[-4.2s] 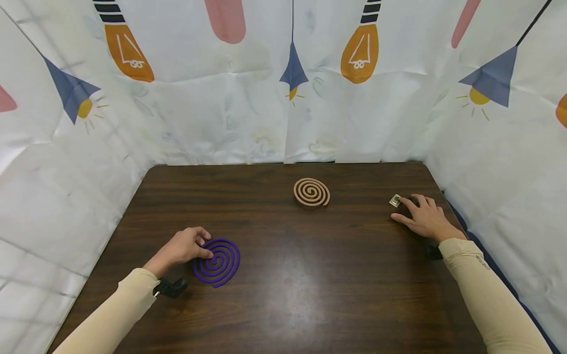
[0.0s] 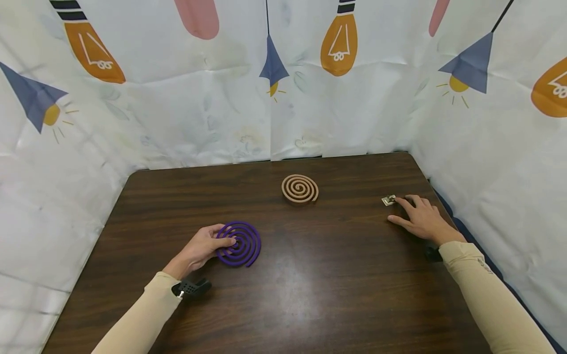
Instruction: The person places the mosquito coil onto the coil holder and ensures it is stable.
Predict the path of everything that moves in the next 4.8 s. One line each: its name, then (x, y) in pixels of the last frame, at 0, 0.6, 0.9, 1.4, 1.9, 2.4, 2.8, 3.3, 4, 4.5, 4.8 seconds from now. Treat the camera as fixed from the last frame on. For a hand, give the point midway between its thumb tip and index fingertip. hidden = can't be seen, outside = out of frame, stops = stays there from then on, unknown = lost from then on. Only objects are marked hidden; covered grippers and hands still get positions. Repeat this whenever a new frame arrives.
purple spiral mosquito coil: (237, 244) (244, 241) (247, 241) (252, 240) (256, 238) (257, 236) (259, 236) (262, 235) (267, 235) (272, 235) (275, 234)
small metal coil holder: (389, 200) (388, 203) (386, 204) (384, 205) (382, 206) (379, 207) (375, 207) (371, 208) (366, 210) (363, 211) (360, 213)
left hand: (225, 240) (231, 236) (234, 235) (239, 233) (243, 232) (244, 230) (246, 229) (249, 228) (255, 228) (260, 229) (263, 228)

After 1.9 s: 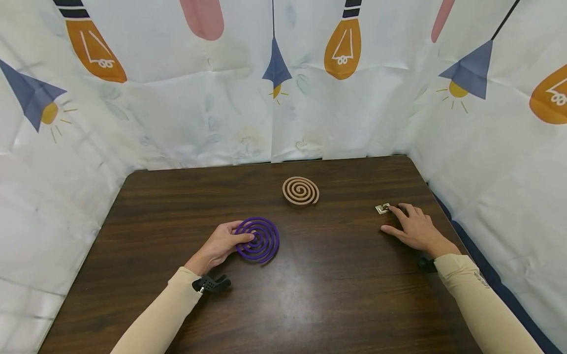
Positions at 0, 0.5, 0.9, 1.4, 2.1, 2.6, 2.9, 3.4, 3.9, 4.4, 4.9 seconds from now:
purple spiral mosquito coil: (257, 240) (258, 238) (260, 238) (264, 237) (268, 237) (274, 237) (277, 237) (282, 237) (286, 236) (291, 235) (294, 235)
small metal coil holder: (383, 208) (380, 209) (376, 210) (372, 211) (367, 213) (364, 214) (362, 215) (357, 217) (352, 219) (348, 221) (345, 222)
left hand: (244, 234) (246, 232) (247, 231) (251, 230) (256, 230) (261, 231) (265, 230) (269, 230) (274, 229) (280, 228) (282, 227)
right hand: (381, 218) (378, 219) (373, 220) (370, 222) (364, 224) (362, 226) unknown

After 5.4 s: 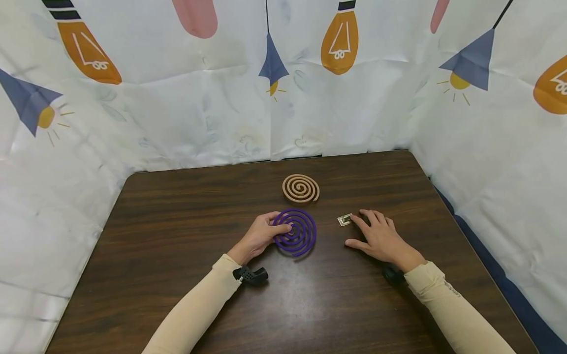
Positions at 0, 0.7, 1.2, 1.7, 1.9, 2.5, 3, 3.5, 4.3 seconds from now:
purple spiral mosquito coil: (295, 233) (301, 231) (304, 229) (307, 228) (309, 227) (314, 227) (317, 227) (319, 227) (322, 228)
small metal coil holder: (346, 219) (341, 223) (338, 225) (334, 226) (331, 228) (328, 228) stops
left hand: (282, 225) (289, 224) (293, 223) (295, 220) (297, 219) (303, 219) (306, 220) (307, 220) (310, 219)
right hand: (342, 230) (338, 236) (334, 239) (329, 241) (326, 242) (323, 245) (325, 244) (325, 248) (326, 250)

